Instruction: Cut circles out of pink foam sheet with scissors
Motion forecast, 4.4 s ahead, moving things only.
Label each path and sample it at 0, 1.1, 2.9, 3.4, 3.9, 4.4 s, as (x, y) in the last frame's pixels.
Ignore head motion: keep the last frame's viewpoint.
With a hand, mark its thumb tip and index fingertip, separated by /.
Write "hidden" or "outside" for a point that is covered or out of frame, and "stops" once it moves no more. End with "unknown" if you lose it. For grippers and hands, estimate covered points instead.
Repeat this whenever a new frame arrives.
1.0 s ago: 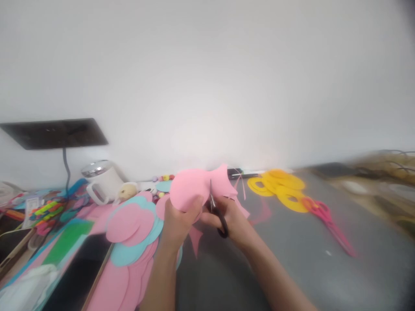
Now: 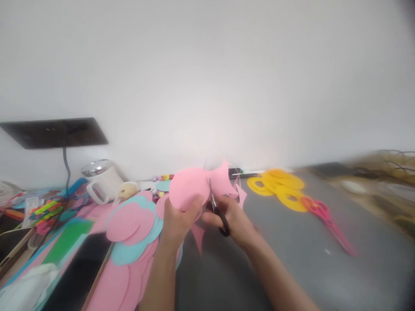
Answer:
pink foam sheet with cut-out holes: (228, 185) (229, 184) (248, 192) (247, 193) (248, 194) (247, 203)
left hand: (201, 196)/(196, 200) (202, 196)/(197, 197) (198, 194)/(191, 190) (196, 192)/(192, 192) (201, 191)/(197, 206) (204, 195)/(198, 206)
right hand: (200, 218)/(209, 214) (202, 218)/(207, 212) (203, 217)/(206, 207) (204, 215)/(204, 204) (204, 213)/(206, 209) (204, 215)/(208, 218)

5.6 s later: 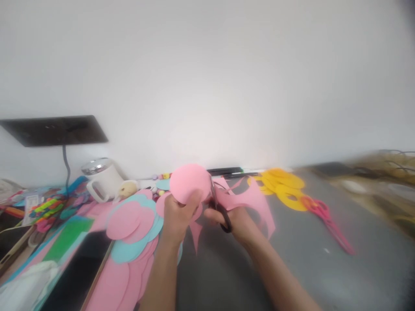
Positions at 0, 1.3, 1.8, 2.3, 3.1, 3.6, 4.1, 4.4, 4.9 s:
pink foam circle: (190, 184) (193, 182) (196, 182) (196, 182) (198, 181) (198, 181) (197, 179) (202, 181) (186, 185)
black-handled scissors: (217, 205) (218, 203) hidden hidden (223, 201) (222, 200) (244, 189) (237, 191) (213, 206)
pink foam sheet with cut-out holes: (246, 200) (249, 203) (252, 204) (250, 203) (256, 195) (254, 193) (233, 189) stops

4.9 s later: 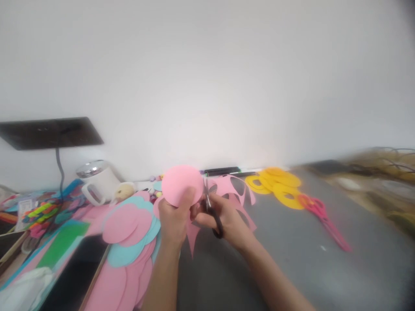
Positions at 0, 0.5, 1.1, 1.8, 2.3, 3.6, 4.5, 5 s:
pink foam circle: (182, 186) (188, 187) (187, 188) (177, 184) (194, 188) (192, 182) (197, 184) (186, 182)
black-handled scissors: (210, 207) (213, 205) (214, 206) (216, 203) (237, 191) (216, 202) (230, 193) (216, 201)
left hand: (194, 189)/(192, 210) (198, 193)/(189, 211) (199, 194)/(192, 205) (191, 186)/(185, 206) (203, 195)/(193, 210) (193, 189)/(188, 208) (196, 191)/(191, 208) (187, 186)/(185, 207)
right hand: (194, 218)/(196, 208) (196, 217)/(209, 212) (196, 216)/(204, 211) (200, 205)/(201, 202) (219, 186)/(222, 182) (200, 209)/(204, 207) (211, 193)/(216, 185) (199, 206)/(203, 201)

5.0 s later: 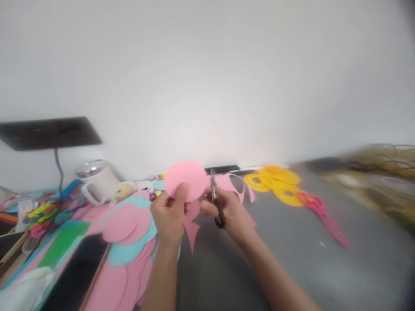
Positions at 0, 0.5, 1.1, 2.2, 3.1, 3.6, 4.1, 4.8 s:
left hand: (187, 184)/(184, 205) (190, 186)/(186, 206) (189, 186)/(186, 207) (189, 187)/(184, 206) (188, 188)/(180, 208) (188, 189)/(175, 211) (187, 189)/(174, 211) (185, 188)/(171, 209)
right hand: (198, 205)/(202, 199) (196, 208)/(202, 203) (196, 209)/(200, 207) (196, 209)/(201, 205) (202, 201)/(206, 192) (196, 211)/(203, 206) (197, 214)/(205, 208) (199, 217)/(203, 208)

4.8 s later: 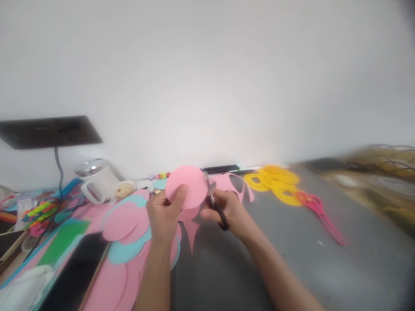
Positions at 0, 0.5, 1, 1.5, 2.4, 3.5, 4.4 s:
pink foam circle: (187, 187) (187, 187) (186, 185) (180, 180) (185, 185) (195, 187) (183, 188)
black-handled scissors: (215, 203) (214, 203) (215, 201) (209, 205) (211, 205) (229, 190) (210, 206)
left hand: (185, 187)/(171, 208) (184, 188)/(172, 208) (185, 187)/(172, 210) (183, 185)/(179, 205) (191, 187)/(187, 205) (198, 191)/(191, 208) (183, 185)/(177, 210)
right hand: (198, 216)/(202, 207) (198, 217)/(203, 208) (200, 207)/(203, 207) (193, 217)/(195, 205) (194, 217)/(200, 206) (209, 192)/(213, 184) (194, 216)/(201, 208)

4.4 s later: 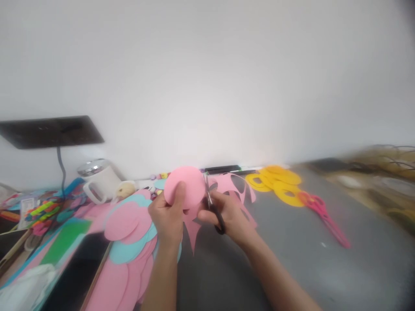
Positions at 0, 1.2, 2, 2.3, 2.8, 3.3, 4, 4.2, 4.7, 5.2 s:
pink foam circle: (185, 187) (186, 187) (188, 190) (182, 189) (184, 189) (184, 188) (186, 191) (183, 189) (175, 199) (164, 223)
black-handled scissors: (212, 206) (212, 205) (220, 197) (211, 206) (212, 207) (212, 206) (217, 201) (211, 205) (222, 196) (214, 196)
left hand: (185, 185)/(179, 210) (184, 185)/(178, 211) (187, 185)/(178, 209) (181, 185)/(174, 209) (184, 186)/(174, 210) (183, 184)/(171, 211) (187, 185)/(176, 208) (184, 184)/(175, 207) (175, 194)/(167, 179) (184, 195)/(177, 184)
right hand: (196, 215)/(202, 208) (196, 215)/(200, 210) (201, 202)/(207, 193) (196, 217)/(201, 208) (195, 221)/(203, 211) (195, 218)/(201, 211) (196, 207)/(205, 199) (195, 216)/(198, 207) (203, 199)/(211, 189) (207, 198)/(210, 189)

